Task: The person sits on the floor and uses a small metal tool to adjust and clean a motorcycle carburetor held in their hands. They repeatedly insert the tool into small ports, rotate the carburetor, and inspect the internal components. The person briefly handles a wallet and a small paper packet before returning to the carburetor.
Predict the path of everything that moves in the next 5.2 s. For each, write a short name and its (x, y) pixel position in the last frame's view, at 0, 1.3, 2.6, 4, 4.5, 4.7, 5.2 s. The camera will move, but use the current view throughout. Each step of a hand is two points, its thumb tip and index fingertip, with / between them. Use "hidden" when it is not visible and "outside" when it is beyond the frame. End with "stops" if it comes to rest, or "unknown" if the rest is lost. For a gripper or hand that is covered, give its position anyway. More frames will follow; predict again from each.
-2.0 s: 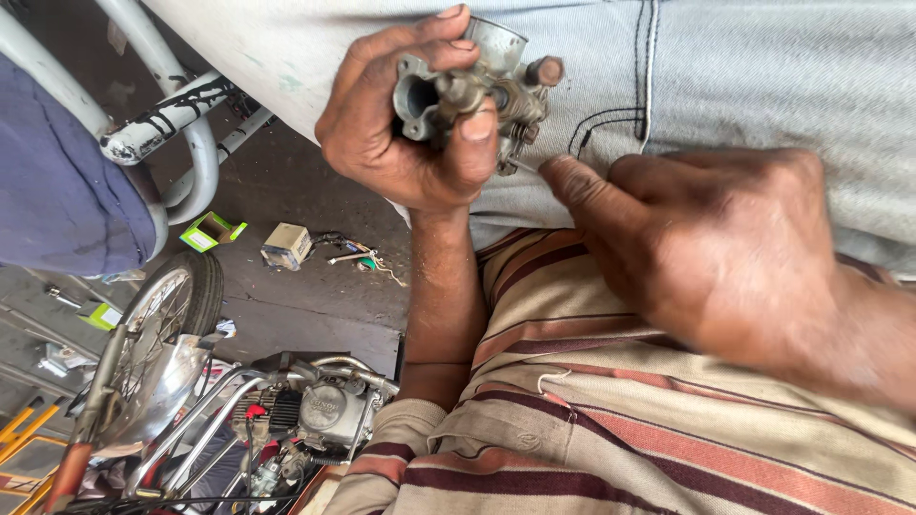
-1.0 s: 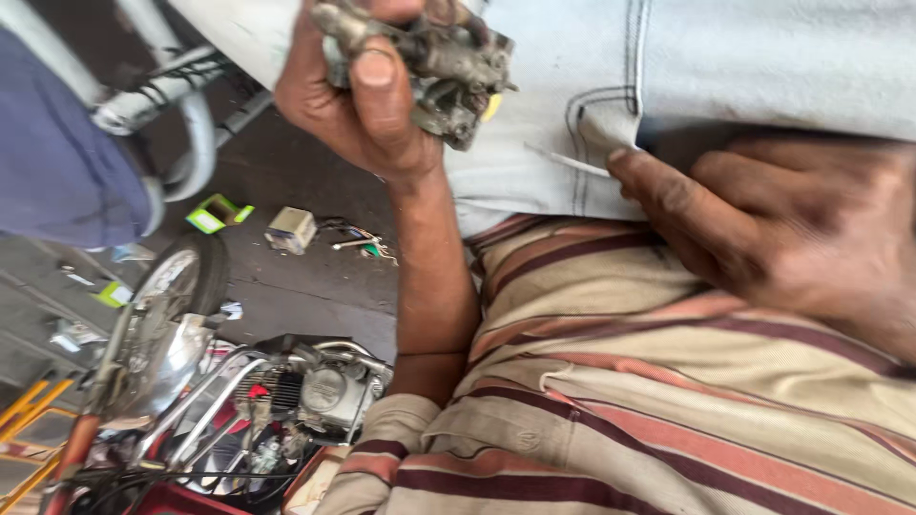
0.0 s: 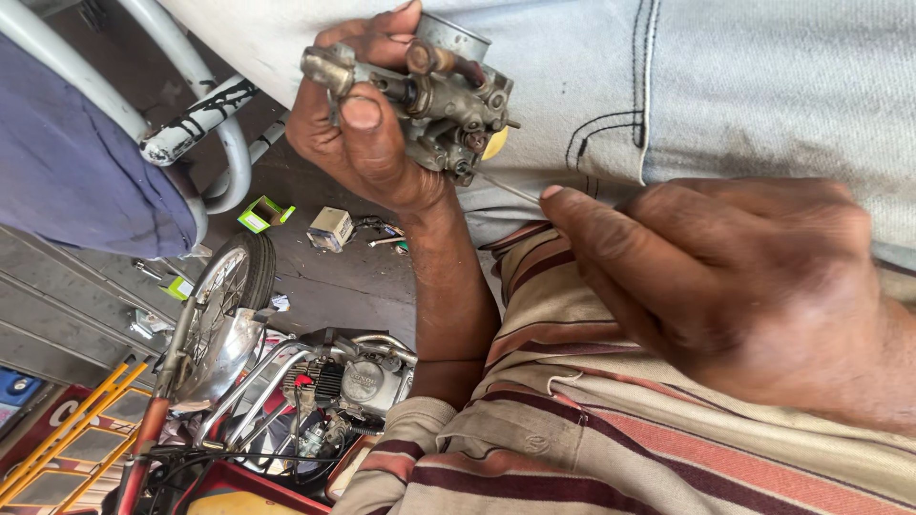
grey metal carburetor: (437, 97) (449, 101) (421, 116) (423, 162) (507, 261) (534, 253) (473, 276)
thin metal rod tool with bent end: (522, 195) (507, 177) (504, 195) (564, 247) (690, 189) (682, 181) (691, 160)
left hand: (360, 108)/(397, 46) (397, 131)/(400, 51) (349, 188)/(361, 88) (340, 212)/(389, 136) (523, 249)/(518, 241) (565, 217)/(602, 216) (487, 273)/(494, 256)
right hand: (589, 256)/(564, 199) (579, 243)/(546, 183) (587, 276)/(554, 206) (632, 281)/(607, 231) (711, 216)/(700, 199) (722, 221)/(728, 182) (723, 185)/(734, 142)

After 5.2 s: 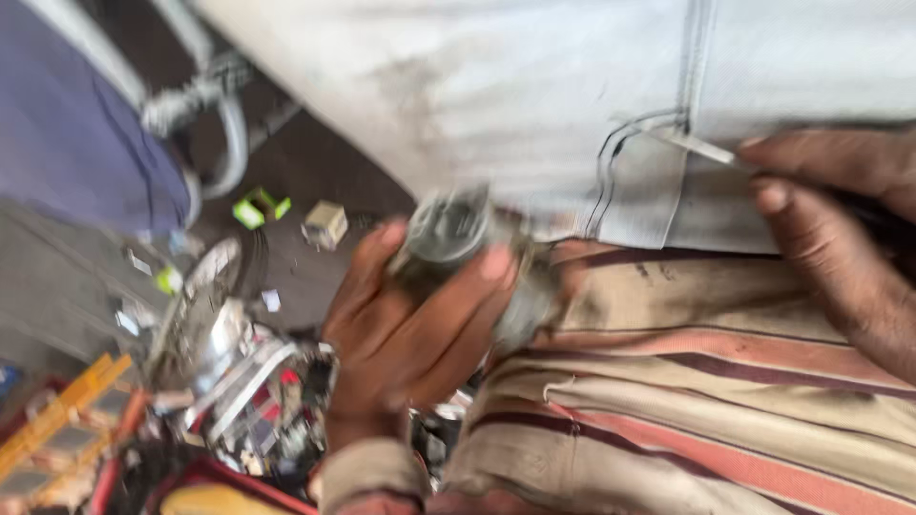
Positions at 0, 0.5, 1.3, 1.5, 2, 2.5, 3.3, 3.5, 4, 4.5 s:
grey metal carburetor: (479, 265) (378, 249) (359, 280) (368, 285) (383, 279) (465, 210) (541, 194) (539, 194) (504, 192) (469, 200)
thin metal rod tool with bent end: (716, 153) (654, 296) (532, 362) (534, 352) (522, 317) (538, 256) (598, 235) (598, 234) (613, 255) (587, 279)
left hand: (494, 263)/(504, 244) (317, 312)/(333, 237) (282, 380)/(320, 268) (310, 400)/(330, 281) (390, 365)/(361, 257) (475, 224)/(443, 178) (556, 211)/(527, 174) (554, 221)/(526, 182) (485, 227)/(482, 172) (397, 226)/(433, 176)
right hand: (751, 178)/(761, 137) (654, 327)/(641, 259) (585, 408)/(576, 356) (585, 409)/(580, 358) (581, 392)/(566, 327) (611, 279)/(579, 263) (665, 271)/(629, 234) (671, 282)/(625, 239) (678, 284)/(659, 257) (662, 329)/(632, 277)

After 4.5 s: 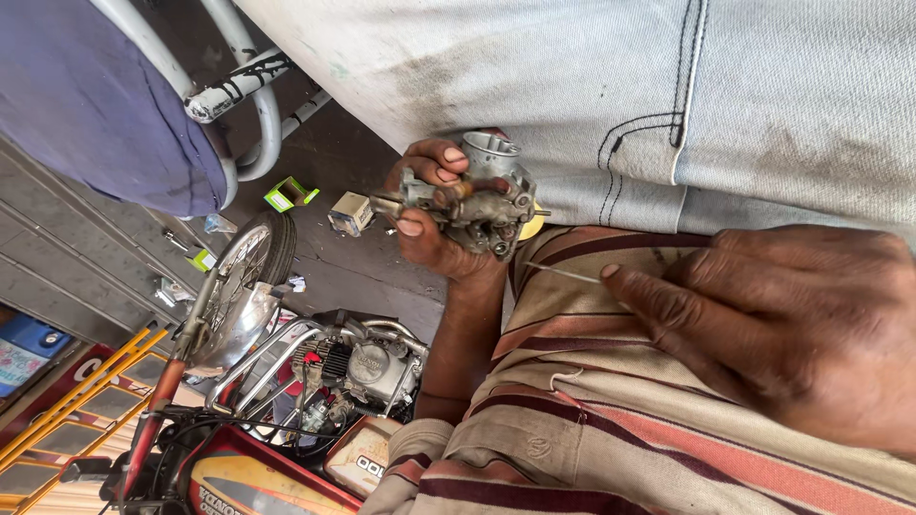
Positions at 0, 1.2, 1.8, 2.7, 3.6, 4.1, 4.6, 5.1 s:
grey metal carburetor: (475, 197) (498, 205) (457, 217) (610, 350) (608, 351) (825, 253) outside hidden
thin metal rod tool with bent end: (580, 278) (579, 243) hidden hidden hidden (655, 227) stops
small metal carburetor pin: hidden hidden hidden hidden (590, 191) (491, 231) hidden hidden
left hand: (406, 220)/(443, 173) (500, 260)/(482, 195) (422, 260)/(436, 194) (646, 434)/(627, 306) (533, 182)/(565, 182) (495, 224)/(494, 193) unknown
right hand: (650, 329)/(621, 277) (635, 281)/(613, 254) (669, 291)/(687, 227) outside/(571, 154) outside/(594, 185) unknown

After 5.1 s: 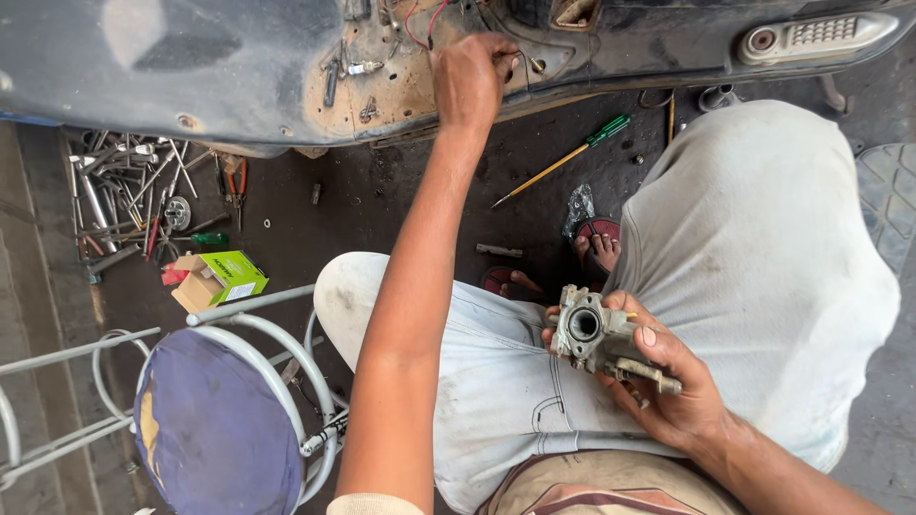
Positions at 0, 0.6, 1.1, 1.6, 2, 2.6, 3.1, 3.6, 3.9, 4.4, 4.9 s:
grey metal carburetor: (598, 336) (593, 322) (608, 312) (570, 334) (532, 386) (491, 470) (489, 385) (464, 382) (390, 395) (402, 383) (402, 379)
left hand: (518, 46)/(514, 36) (524, 36)/(527, 20) (488, 223)/(483, 195) (459, 299)/(499, 274) (457, 327)/(499, 303) (460, 329)/(486, 312) (449, 338)/(484, 307) (420, 358)/(448, 345) (346, 396)/(369, 369) (359, 396)/(380, 364) (363, 384)/(394, 370)
right hand: (643, 327)/(600, 312) (632, 311)/(597, 296) (652, 285)/(584, 287) (599, 338)/(560, 290) (535, 429)/(534, 303) (466, 503)/(485, 441) (476, 451)/(501, 382) (491, 373)/(493, 339) (563, 505)/(557, 462) (578, 479)/(563, 456) (553, 469)/(554, 452)

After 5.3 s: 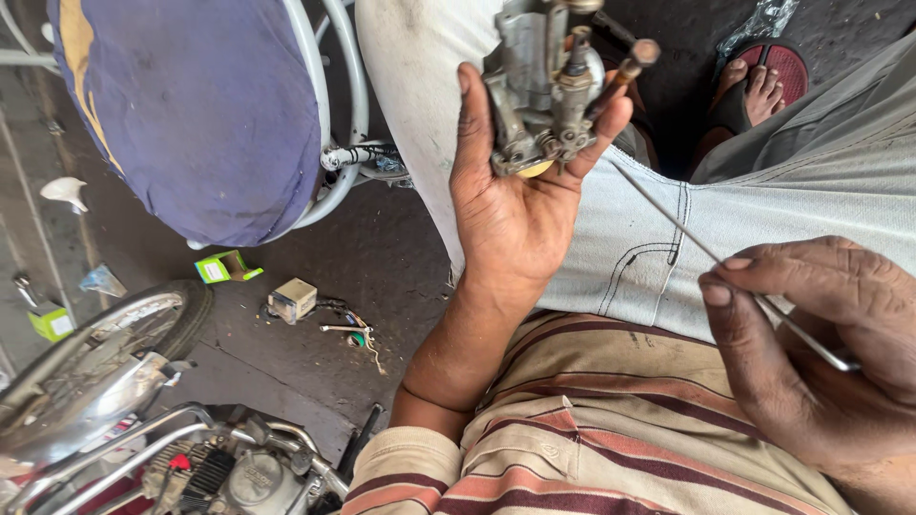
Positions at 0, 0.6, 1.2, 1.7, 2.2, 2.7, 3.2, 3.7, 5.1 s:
grey metal carburetor: (551, 89) (558, 96) (545, 97) (535, 105) (535, 107) (601, 95) (609, 110) (526, 225) (528, 236)
thin metal rod tool with bent end: (727, 267) (672, 280) (645, 317) (664, 306) (633, 287) (689, 233) (671, 241) (595, 338) (602, 330)
left hand: (463, 97)/(543, 83) (466, 97)/(568, 81) (449, 108)/(546, 62) (438, 142)/(537, 84) (439, 138)/(528, 90) (511, 90)/(613, 88) (524, 97)/(616, 101) (465, 214)/(526, 216) (468, 231)/(500, 220)
right hand: (718, 286)/(742, 268) (686, 314)/(695, 276) (666, 372)/(649, 308) (654, 321)/(680, 262) (643, 309)/(654, 277) (627, 194)/(679, 201) (621, 209)/(670, 217) (562, 320)/(551, 300) (557, 305)/(558, 274)

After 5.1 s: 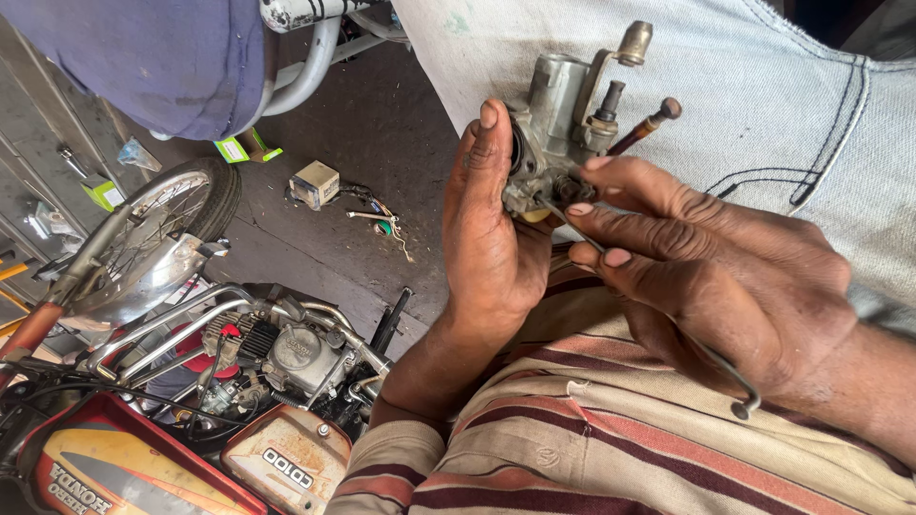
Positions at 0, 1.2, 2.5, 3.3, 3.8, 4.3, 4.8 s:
grey metal carburetor: (561, 140) (539, 131) (545, 135) (546, 136) (534, 137) stops
thin metal rod tool with bent end: (647, 298) (610, 283) (592, 266) (654, 255) (652, 261) (669, 232) (687, 207)
left hand: (472, 131)/(523, 111) (458, 112)/(554, 119) (464, 117)/(551, 125) (460, 126)/(510, 116) (454, 130)/(501, 112) (457, 125)/(501, 105) (454, 120)/(504, 108)
right hand: (585, 257)/(593, 213) (594, 294)/(600, 267) (583, 288)/(586, 253) (573, 223)/(552, 203) (608, 236)/(587, 221) (616, 202)/(612, 195) (633, 203)/(644, 191)

